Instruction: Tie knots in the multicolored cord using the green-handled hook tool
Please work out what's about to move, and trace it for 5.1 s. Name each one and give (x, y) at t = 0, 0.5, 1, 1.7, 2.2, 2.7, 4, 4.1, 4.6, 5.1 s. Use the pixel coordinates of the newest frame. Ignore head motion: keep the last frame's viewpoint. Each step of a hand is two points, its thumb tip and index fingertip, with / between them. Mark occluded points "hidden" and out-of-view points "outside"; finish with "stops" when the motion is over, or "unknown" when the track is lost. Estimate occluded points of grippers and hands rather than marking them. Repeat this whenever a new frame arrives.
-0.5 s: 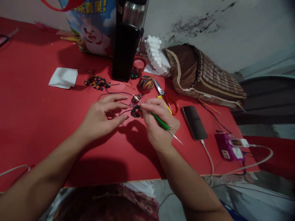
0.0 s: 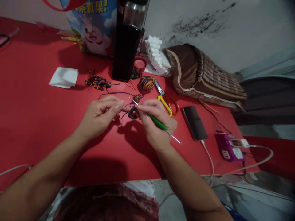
green-handled crochet hook: (158, 123) (155, 123) (149, 122) (142, 119) (143, 115) (141, 119) (145, 118) (145, 116) (143, 119) (143, 119)
multicolored knotted cord piece: (133, 114) (131, 114) (127, 112) (122, 109) (122, 109) (117, 107) (125, 112) (124, 111) (117, 109) (117, 110)
left hand: (126, 102)/(130, 113) (128, 103)/(123, 125) (134, 111)/(130, 103) (131, 111)/(129, 97) (129, 109)/(127, 97) (124, 106)/(122, 93) (134, 114)/(128, 95) (132, 113)/(126, 93) (130, 109)/(126, 105) (129, 110)/(127, 99)
right hand: (139, 111)/(134, 108) (137, 113)/(133, 110) (134, 112)/(128, 107) (134, 115)/(131, 107) (140, 110)/(133, 105) (136, 116)/(129, 109) (137, 112)/(131, 105) (138, 111)/(133, 103) (130, 119)/(129, 110) (131, 118)/(127, 112)

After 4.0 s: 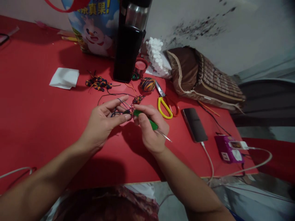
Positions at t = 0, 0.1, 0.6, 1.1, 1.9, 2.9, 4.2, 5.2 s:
green-handled crochet hook: (147, 120) (146, 118) (144, 121) (145, 122) (146, 119) (151, 117) (150, 113) (146, 122)
multicolored knotted cord piece: (127, 114) (125, 112) (119, 111) (118, 112) (127, 112) (121, 110) (127, 110) (128, 114)
left hand: (135, 116)/(129, 97) (133, 115)/(128, 94) (131, 111)/(128, 107) (130, 112)/(129, 101) (135, 113)/(131, 99) (130, 111)/(128, 96) (134, 112)/(134, 97) (137, 120)/(131, 99)
right hand: (138, 114)/(133, 107) (139, 113)/(134, 105) (132, 121)/(131, 112) (132, 120)/(129, 114) (136, 114)/(134, 107) (142, 113)/(140, 106) (146, 108)/(138, 102) (136, 117)/(133, 109)

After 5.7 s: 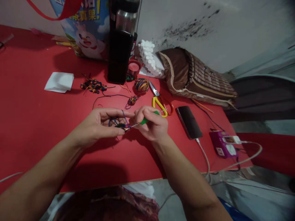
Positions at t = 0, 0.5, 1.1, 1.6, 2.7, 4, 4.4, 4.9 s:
green-handled crochet hook: (148, 118) (149, 115) (150, 116) (149, 118) (147, 116) (149, 123) (138, 128) (132, 133)
multicolored knotted cord piece: (122, 127) (120, 121) (119, 118) (116, 116) (122, 128) (117, 118) (116, 115) (113, 112)
left hand: (128, 132)/(134, 114) (129, 124)/(131, 110) (126, 119)/(128, 104) (124, 115)/(124, 102) (127, 133)/(133, 118) (127, 119)/(126, 106) (126, 116)/(123, 103) (124, 113)/(122, 97)
right hand: (143, 108)/(137, 121) (143, 104)/(136, 116) (144, 105)/(137, 115) (142, 107)/(135, 113) (149, 95)/(135, 122) (146, 109)/(131, 120) (121, 128)/(119, 118) (115, 125)/(117, 114)

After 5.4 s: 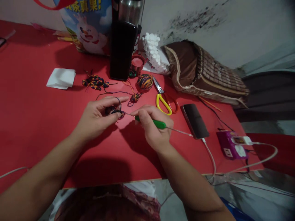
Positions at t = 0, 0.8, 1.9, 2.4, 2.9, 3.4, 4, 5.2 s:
green-handled crochet hook: (151, 122) (150, 117) (143, 112) (143, 110) (138, 113) (137, 111) (138, 112) (142, 113)
left hand: (124, 114)/(129, 98) (130, 118)/(131, 102) (126, 109)/(123, 94) (129, 108)/(125, 92) (127, 108)/(122, 91) (127, 109)/(122, 93) (128, 108)/(123, 91) (127, 109)/(122, 88)
right hand: (139, 110)/(131, 117) (145, 103)/(134, 115) (140, 105)/(128, 103) (143, 103)/(133, 103) (137, 106)/(127, 104) (137, 104)/(129, 104) (138, 104)/(129, 105) (139, 110)/(130, 102)

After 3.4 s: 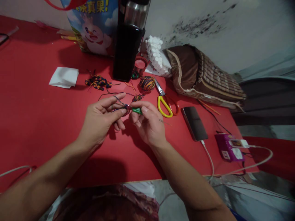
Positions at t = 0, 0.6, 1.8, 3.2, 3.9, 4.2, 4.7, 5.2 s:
green-handled crochet hook: (141, 112) (141, 113) (146, 114) (148, 118) (152, 118) (150, 113) (144, 111) (140, 116)
multicolored knotted cord piece: (123, 110) (124, 110) (120, 109) (114, 108) (112, 111) (118, 109) (121, 108) (122, 110)
left hand: (130, 110)/(126, 94) (132, 109)/(127, 92) (131, 110)/(126, 89) (125, 112)/(125, 89) (122, 115)/(128, 96) (128, 110)/(127, 91) (133, 110)/(128, 93) (132, 113)/(130, 93)
right hand: (141, 105)/(133, 104) (142, 105)/(133, 106) (143, 111)/(134, 103) (142, 115)/(134, 108) (149, 116)/(139, 110) (151, 107)/(139, 104) (142, 105)/(134, 102) (131, 113)/(127, 106)

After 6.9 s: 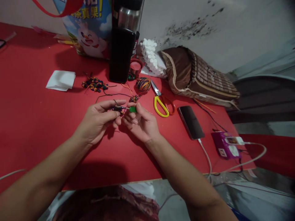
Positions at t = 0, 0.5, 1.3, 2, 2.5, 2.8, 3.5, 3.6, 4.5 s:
green-handled crochet hook: (135, 110) (140, 114) (143, 113) (146, 113) (146, 114) (146, 119) (131, 127) (131, 127) (149, 115)
multicolored knotted cord piece: (118, 110) (119, 118) (116, 117) (115, 116) (113, 114) (112, 113) (116, 110) (113, 109) (116, 116)
left hand: (123, 113)/(125, 102) (126, 122)/(133, 110) (125, 125)/(129, 108) (127, 121)/(129, 107) (125, 119)/(127, 103) (124, 114)/(124, 101) (126, 112)/(125, 103) (125, 111)/(122, 97) (123, 119)/(128, 106)
right hand: (134, 100)/(128, 105) (138, 92)/(134, 113) (140, 98)/(132, 114) (142, 98)/(134, 113) (143, 101)/(132, 110) (138, 110)/(127, 114) (119, 123)/(113, 112) (119, 124)/(114, 111) (143, 105)/(136, 111)

